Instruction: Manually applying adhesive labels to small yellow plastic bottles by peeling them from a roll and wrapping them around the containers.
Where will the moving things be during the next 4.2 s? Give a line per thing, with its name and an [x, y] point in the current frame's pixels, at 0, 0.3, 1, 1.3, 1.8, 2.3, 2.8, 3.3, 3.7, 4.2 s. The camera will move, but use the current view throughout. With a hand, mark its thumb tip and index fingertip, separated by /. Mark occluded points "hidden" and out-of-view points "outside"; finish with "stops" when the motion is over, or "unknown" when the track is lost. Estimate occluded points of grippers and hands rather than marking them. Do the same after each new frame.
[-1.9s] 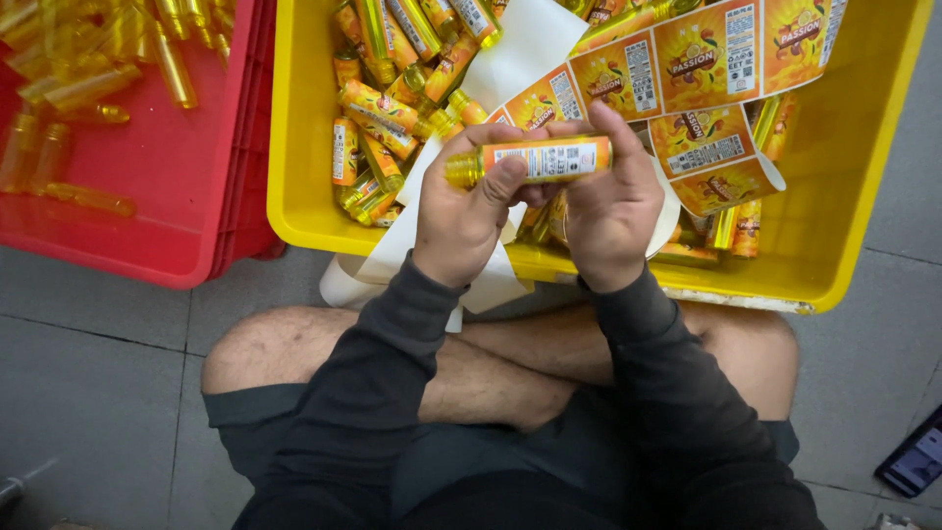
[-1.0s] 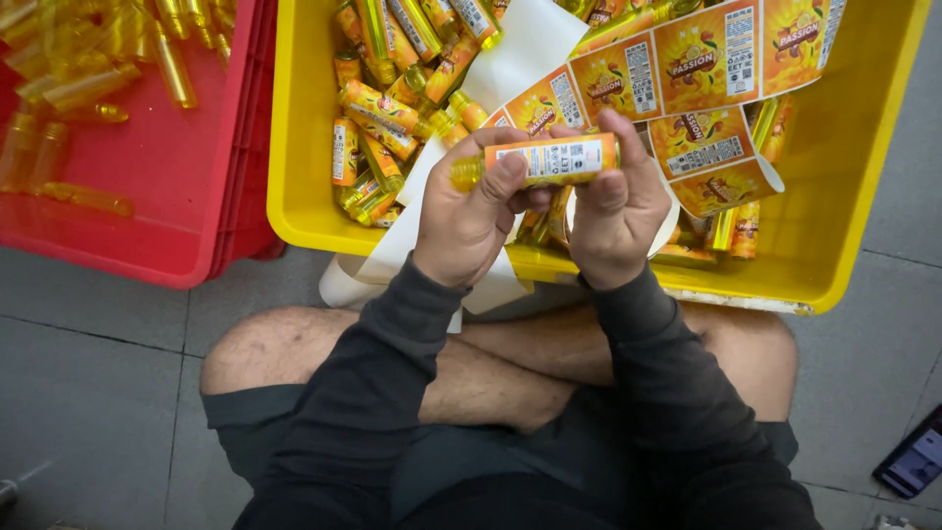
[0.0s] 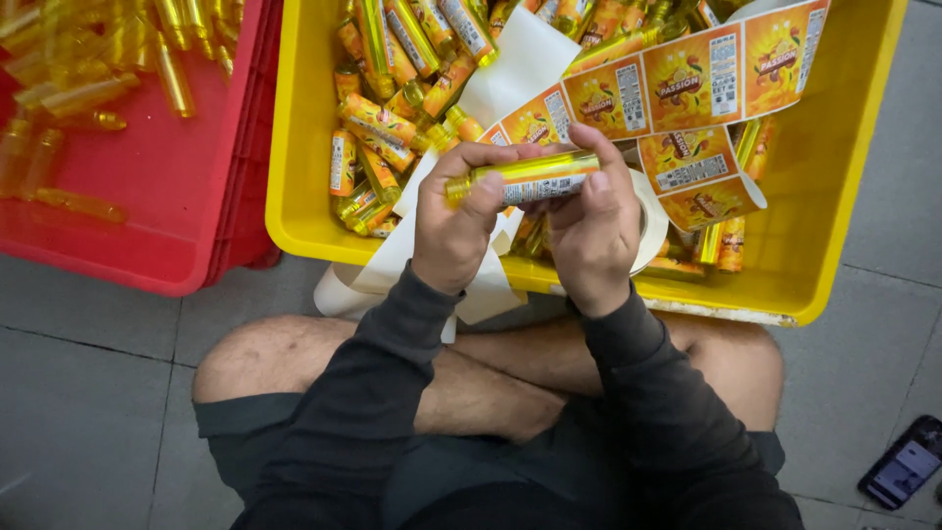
yellow bottle with orange label: [523, 181] [525, 184] [520, 198] [515, 194] [493, 131] stops
orange Passion label: hidden hidden hidden hidden [502, 169] [525, 233] [539, 200] [539, 196] [535, 201] [519, 206]
strip of orange labels on white backing: [609, 100] [609, 100] [609, 100] [609, 100] [606, 89] [584, 130] [615, 117] [600, 88] [598, 102] [589, 108]
left hand: [502, 173]/[516, 156] [517, 170]/[522, 163] [514, 192]/[504, 159] [460, 165]/[449, 131] [446, 220]/[432, 166] [468, 298]/[512, 248] [493, 237]/[481, 190] [510, 243]/[528, 226] [505, 245]/[522, 222] [508, 257]/[533, 235]
right hand: [601, 177]/[578, 127] [591, 172]/[575, 144] [601, 179]/[573, 145] [576, 186]/[570, 155] [546, 233]/[583, 181] [547, 238]/[557, 206] [583, 214]/[587, 209] [523, 233]/[545, 182] [519, 242]/[534, 194] [530, 239]/[524, 210]

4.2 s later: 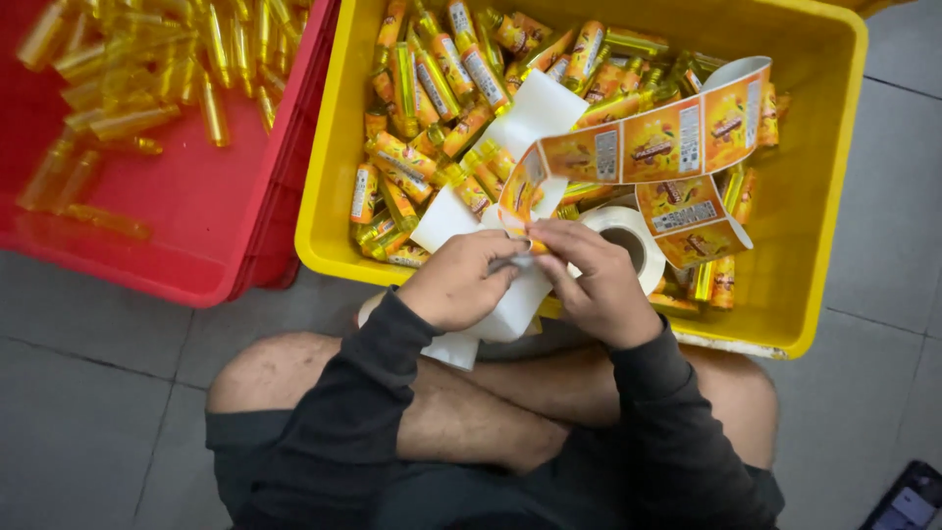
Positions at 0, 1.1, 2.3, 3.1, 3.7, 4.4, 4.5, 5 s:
translucent yellow bottle: hidden hidden hidden [199, 97] [253, 131] [524, 209] [522, 206] [533, 212]
orange Passion label: [524, 228] [535, 246] [346, 221] [178, 73] [556, 231] [606, 231] [610, 234] [619, 224]
strip of orange labels on white backing: [581, 155] [576, 188] [577, 175] stops
left hand: [513, 274]/[534, 257] [501, 283]/[535, 263] [339, 222]/[344, 198] [232, 122]/[205, 105] [308, 173]/[279, 123] [527, 228]/[522, 177] [523, 224]/[525, 174] [542, 224]/[528, 175]
right hand: [533, 258]/[528, 232] [552, 258]/[529, 257] [369, 255]/[387, 118] [193, 83]/[193, 77] [544, 252]/[567, 226] [605, 224]/[603, 229] [610, 227]/[610, 228] [630, 215]/[634, 211]

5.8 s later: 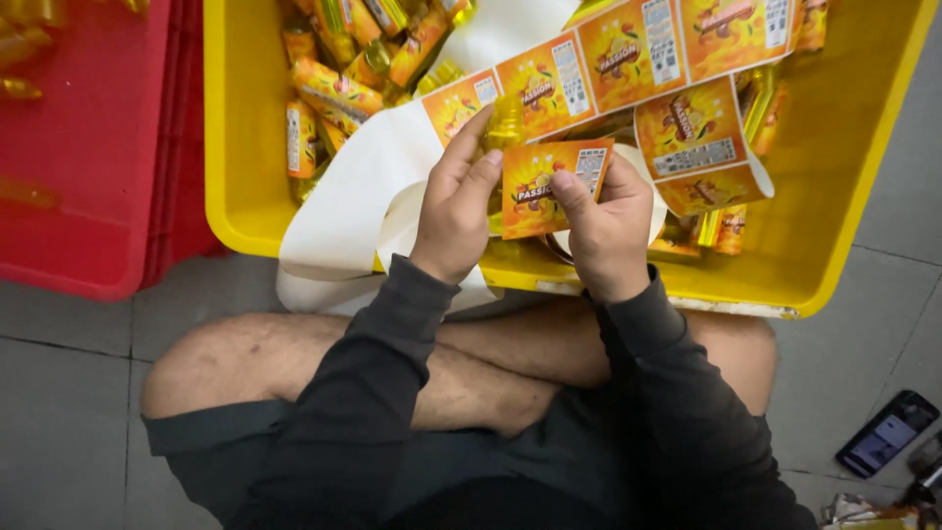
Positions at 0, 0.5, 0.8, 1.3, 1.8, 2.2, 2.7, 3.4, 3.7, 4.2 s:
translucent yellow bottle: [502, 159] [497, 166] [497, 166] [500, 166] [501, 167] [501, 168] [500, 168] [503, 168] [503, 168] [521, 166]
left hand: [484, 157]/[487, 106] [481, 162]/[493, 115] [492, 169]/[496, 112] [499, 177]/[500, 116] [500, 178]/[501, 117] unknown
right hand: [561, 174]/[567, 165] [552, 179]/[555, 166] [547, 179]/[552, 165] [543, 181]/[547, 163] [541, 183]/[546, 165] [541, 184]/[544, 168] [540, 184]/[545, 169] [542, 183]/[546, 169] [543, 182]/[545, 167] [574, 168]/[557, 167]

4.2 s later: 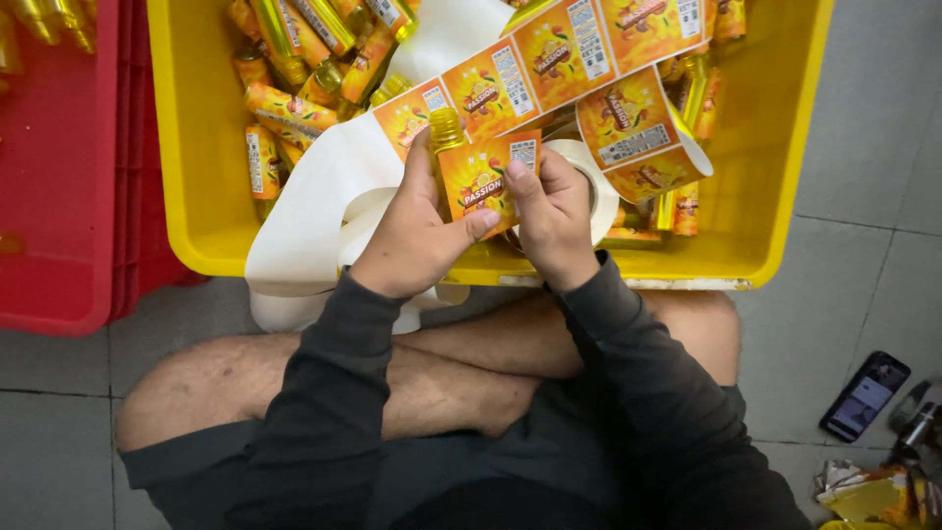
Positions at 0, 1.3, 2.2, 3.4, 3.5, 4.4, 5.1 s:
translucent yellow bottle: [464, 174] [460, 173] [452, 169] [453, 167] [457, 164] [444, 171] [454, 156]
orange Passion label: [492, 184] [489, 177] [484, 180] [485, 176] [489, 170] [476, 180] [486, 165]
left hand: [485, 219]/[451, 121] [491, 205]/[441, 118] [435, 141]/[451, 121] [433, 138]/[477, 139] [474, 163]/[476, 135] [422, 134]/[474, 139] [469, 168]/[467, 135]
right hand: [516, 171]/[501, 171] [520, 151]/[505, 165] [510, 151]/[496, 171] [514, 141]/[499, 160] [524, 142]/[508, 158] [502, 151]/[491, 171] [519, 144]/[502, 158]

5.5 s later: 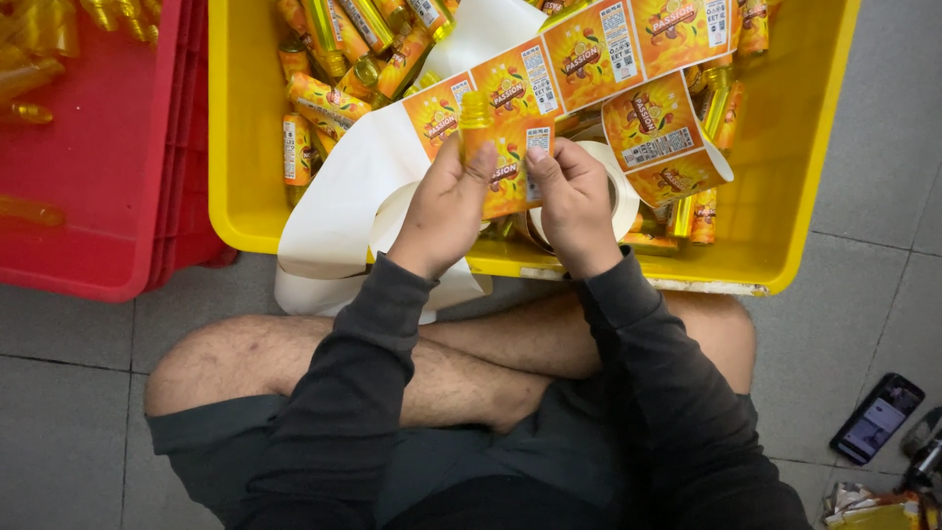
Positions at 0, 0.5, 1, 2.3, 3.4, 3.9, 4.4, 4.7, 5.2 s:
left hand: [485, 146]/[503, 133] [511, 195]/[499, 135] [517, 201]/[502, 140] [516, 210]/[500, 143] [495, 159]/[496, 152] [511, 220]/[506, 155] [510, 222]/[497, 144] [507, 166]/[508, 145] [505, 163]/[506, 148]
right hand: [540, 146]/[526, 162] [547, 142]/[530, 157] [548, 143]/[532, 157] [551, 139]/[535, 156] [521, 157]/[510, 183] [545, 145]/[529, 160] [536, 148]/[521, 163] [523, 154]/[509, 173] [514, 158]/[505, 182]

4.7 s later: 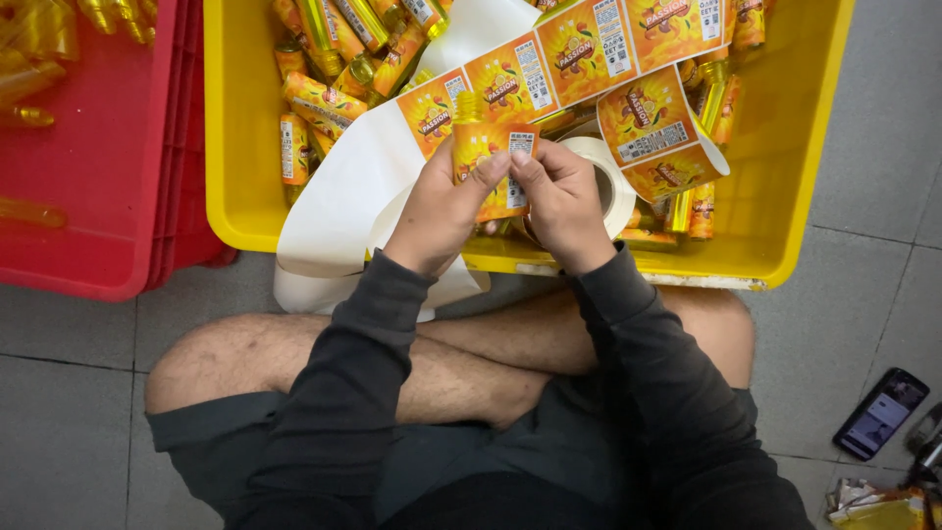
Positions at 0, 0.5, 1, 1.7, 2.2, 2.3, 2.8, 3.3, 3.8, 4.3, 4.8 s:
orange Passion label: [495, 171] [492, 174] [487, 179] [485, 180] [482, 182] [480, 183] [483, 181] [502, 161] [499, 161] [501, 166] [490, 171]
left hand: [504, 161]/[505, 140] [501, 159]/[503, 144] [466, 134]/[490, 148] [493, 157]/[494, 151] [492, 160]/[493, 153] [484, 164]/[486, 159] [485, 158]/[487, 154] [495, 212]/[484, 122] [486, 191]/[482, 125] [489, 192]/[491, 137] [481, 165]/[485, 137]
right hand: [520, 149]/[506, 169] [512, 153]/[503, 178] [504, 161]/[500, 187] [506, 168]/[497, 187] [504, 170]/[493, 187] [500, 174]/[491, 190] [504, 170]/[495, 188] [528, 145]/[512, 163] [521, 146]/[509, 170] [526, 142]/[514, 163] [516, 155]/[505, 176]

